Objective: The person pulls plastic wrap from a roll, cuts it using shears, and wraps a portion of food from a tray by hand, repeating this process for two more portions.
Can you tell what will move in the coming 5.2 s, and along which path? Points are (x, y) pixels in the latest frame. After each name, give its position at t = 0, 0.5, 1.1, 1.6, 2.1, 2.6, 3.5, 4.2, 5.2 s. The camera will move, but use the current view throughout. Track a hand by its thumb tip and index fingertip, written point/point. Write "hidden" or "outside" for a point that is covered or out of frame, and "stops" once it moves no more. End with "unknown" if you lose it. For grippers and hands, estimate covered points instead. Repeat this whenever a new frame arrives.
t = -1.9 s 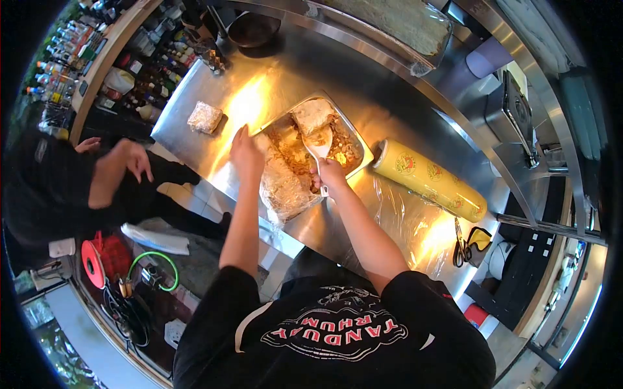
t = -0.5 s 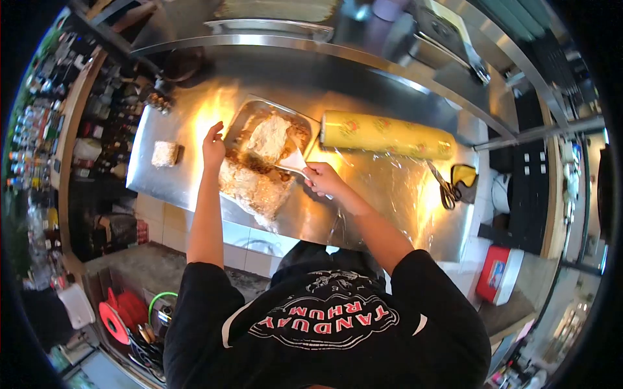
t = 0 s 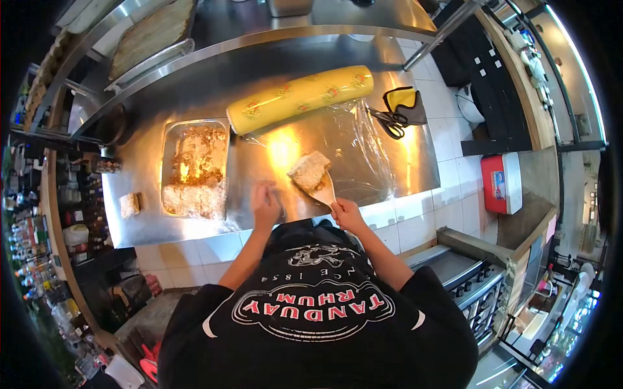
white plastic serving spoon: (323, 190) (330, 198) (335, 205) (345, 209) (296, 208) (197, 161) stops
square portion of baked food: (310, 171) (326, 173) stops
left hand: (265, 188)/(269, 181) (281, 217)/(277, 209) (291, 215)/(292, 220) (287, 222)/(290, 225) (288, 228)/(292, 231) (286, 227)/(291, 231) (271, 190)/(271, 195) (302, 181)/(290, 167) (343, 181)/(328, 155)
right hand: (331, 201)/(332, 210) (334, 211)/(333, 217) (335, 216)/(330, 217) (351, 224)/(346, 223) (309, 233)/(306, 234) (267, 178)/(260, 170) (387, 158)/(386, 161) (356, 159)/(354, 149) (388, 126)/(390, 114)

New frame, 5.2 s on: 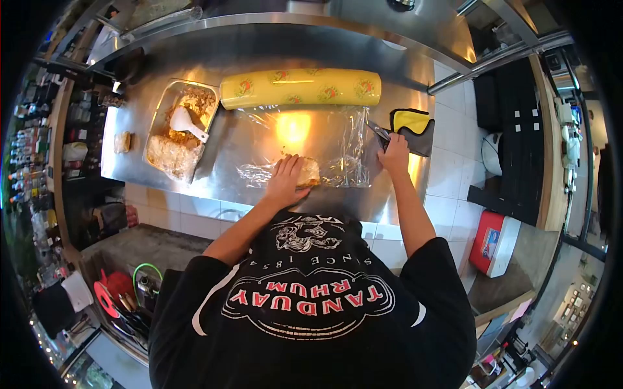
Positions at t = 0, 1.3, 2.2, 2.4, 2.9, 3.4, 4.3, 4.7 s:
black-handled kitchen shears: (383, 135) (397, 119) (373, 110) (371, 112) (359, 111) (319, 110) (248, 119) (343, 142)
left hand: (308, 186)/(301, 156) (326, 99)/(332, 77) (311, 91)/(327, 66) (311, 92)/(326, 66) (261, 98)/(273, 65) (261, 97)/(272, 66) (255, 90)/(268, 68) (243, 109)/(243, 97)
right hand: (381, 146)/(388, 133) (402, 127)/(409, 122) (371, 116)/(379, 107) (366, 119)/(376, 110) (356, 118)/(368, 110) (314, 118)/(331, 109) (246, 128)/(263, 111) (334, 147)/(351, 143)

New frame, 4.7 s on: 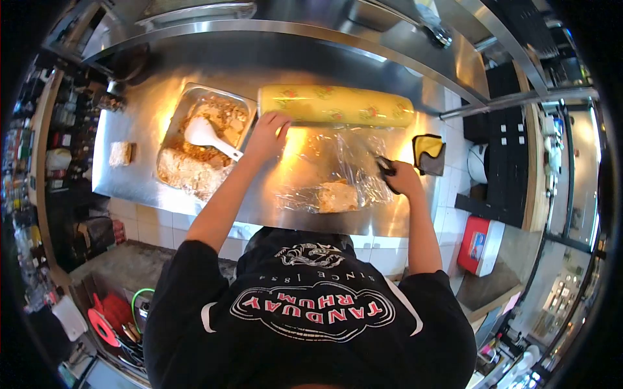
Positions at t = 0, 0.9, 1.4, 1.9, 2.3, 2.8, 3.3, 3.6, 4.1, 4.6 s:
black-handled kitchen shears: (385, 167) (416, 171) stops
clear plastic wrap sheet: (336, 173) (327, 171) (338, 196) (332, 197) (330, 194) (335, 197) (329, 195) (331, 195) (329, 196) (314, 201)
left hand: (289, 128)/(290, 115) (284, 145)/(283, 141) (297, 204)/(299, 202) (293, 229)/(289, 224) (321, 212)/(308, 178) (340, 210)/(336, 182) (333, 214)/(318, 183) (338, 213)/(323, 183) (348, 217)/(357, 193) (341, 222)/(346, 197)
right hand: (379, 172)/(391, 169) (379, 140)/(376, 136) (415, 202)/(407, 194) (389, 214)/(390, 206) (359, 211)/(368, 176) (360, 205)/(364, 178) (354, 216)/(366, 186) (355, 214)/(365, 186) (380, 188)/(382, 182) (337, 194)/(338, 189)

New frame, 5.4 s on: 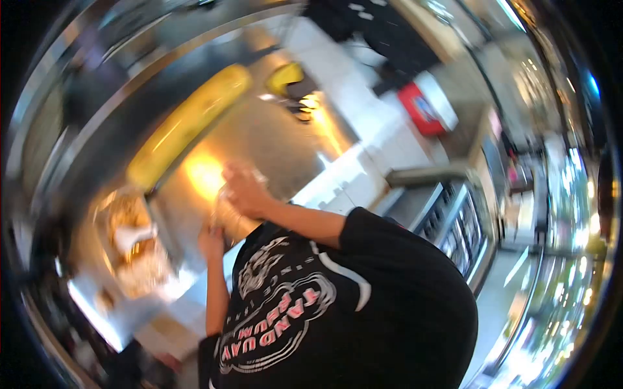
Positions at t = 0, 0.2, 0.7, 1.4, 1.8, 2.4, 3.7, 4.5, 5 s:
square portion of baked food: (237, 194) (239, 196) (241, 188) (246, 186) (244, 198) (240, 189) (87, 281) stops
clear plastic wrap sheet: (230, 204) (228, 210) (236, 197) (246, 185) hidden hidden hidden hidden hidden
left hand: (222, 224)/(213, 224) (217, 225)/(210, 225) (226, 204)/(225, 212) (257, 172)/(259, 175) (243, 193)/(231, 177) (234, 190)/(224, 197) (79, 284)/(81, 282) (153, 237)/(151, 232) (142, 168)/(127, 170)
right hand: (230, 194)/(228, 171) (236, 196)/(234, 172) (242, 191)/(251, 165) (265, 177)/(260, 160) (242, 193)/(236, 173) (242, 187)/(236, 168) (224, 223)/(226, 217) (228, 186)/(229, 183) (239, 84)/(243, 76)

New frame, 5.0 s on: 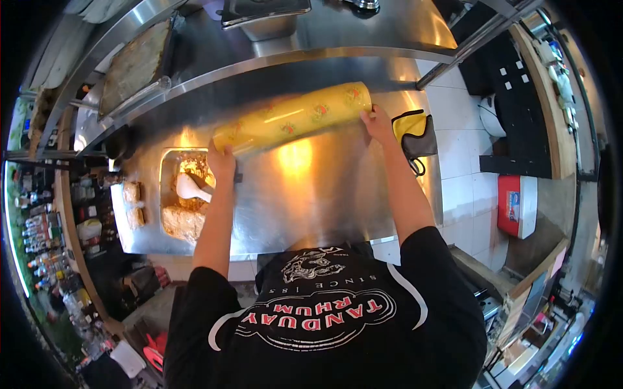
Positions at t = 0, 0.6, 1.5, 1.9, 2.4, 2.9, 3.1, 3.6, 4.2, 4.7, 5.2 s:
yellow plastic wrap roll: (292, 117) (278, 89) (284, 92) (284, 92) (284, 95) (284, 93) (284, 96) (285, 94) (287, 96) (284, 90) (280, 87)
clear plastic wrap sheet: hidden hidden hidden hidden hidden hidden hidden hidden hidden (269, 91) (260, 79)
left hand: (232, 143)/(216, 135) (230, 109)/(219, 101) (222, 105)/(222, 104) (245, 101)/(241, 91) (280, 96)/(274, 75) (278, 94)/(280, 85) (281, 97)/(281, 90) (259, 115)/(251, 110) (238, 129)/(236, 130) (218, 104)/(217, 104) (205, 97)/(196, 96)
right hand: (363, 110)/(371, 103) (332, 76)/(338, 58) (351, 71)/(349, 65) (331, 67)/(333, 62) (339, 78)/(332, 74) (326, 85)/(332, 82) (326, 85)/(333, 80) (325, 84)/(328, 81) (327, 88)/(335, 84) (323, 83)/(326, 81) (333, 62)/(332, 60)

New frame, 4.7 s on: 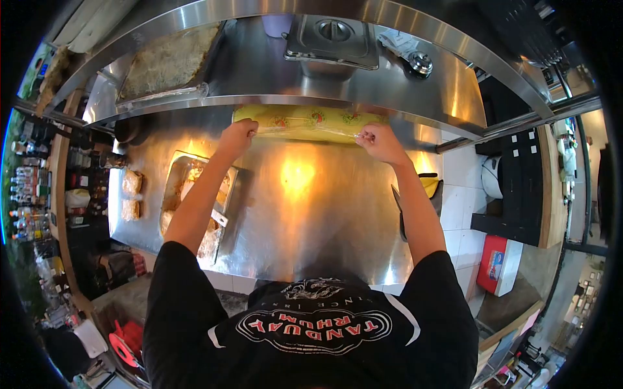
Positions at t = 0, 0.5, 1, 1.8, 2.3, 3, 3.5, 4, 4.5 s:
yellow plastic wrap roll: (311, 123) (309, 120) (301, 115) (305, 115) (305, 115) (305, 115) (302, 142) (300, 120) (287, 136)
clear plastic wrap sheet: (307, 131) (311, 122) (307, 134) (304, 183) (306, 196) (306, 201) (308, 206) (308, 202) (308, 198)
left hand: (249, 127)/(248, 127) (242, 120)/(234, 117) (222, 152)/(210, 152) (243, 248)/(239, 248) (255, 259)/(253, 259) (273, 254)/(263, 249) (309, 227)/(274, 224) unknown
right hand: (359, 137)/(362, 135) (380, 126)/(380, 124) (401, 166)/(397, 162) (384, 249)/(375, 248) (364, 259)/(359, 258) (342, 215)/(341, 206) (323, 144)/(323, 123) (319, 127)/(314, 103) (259, 204)/(254, 196)

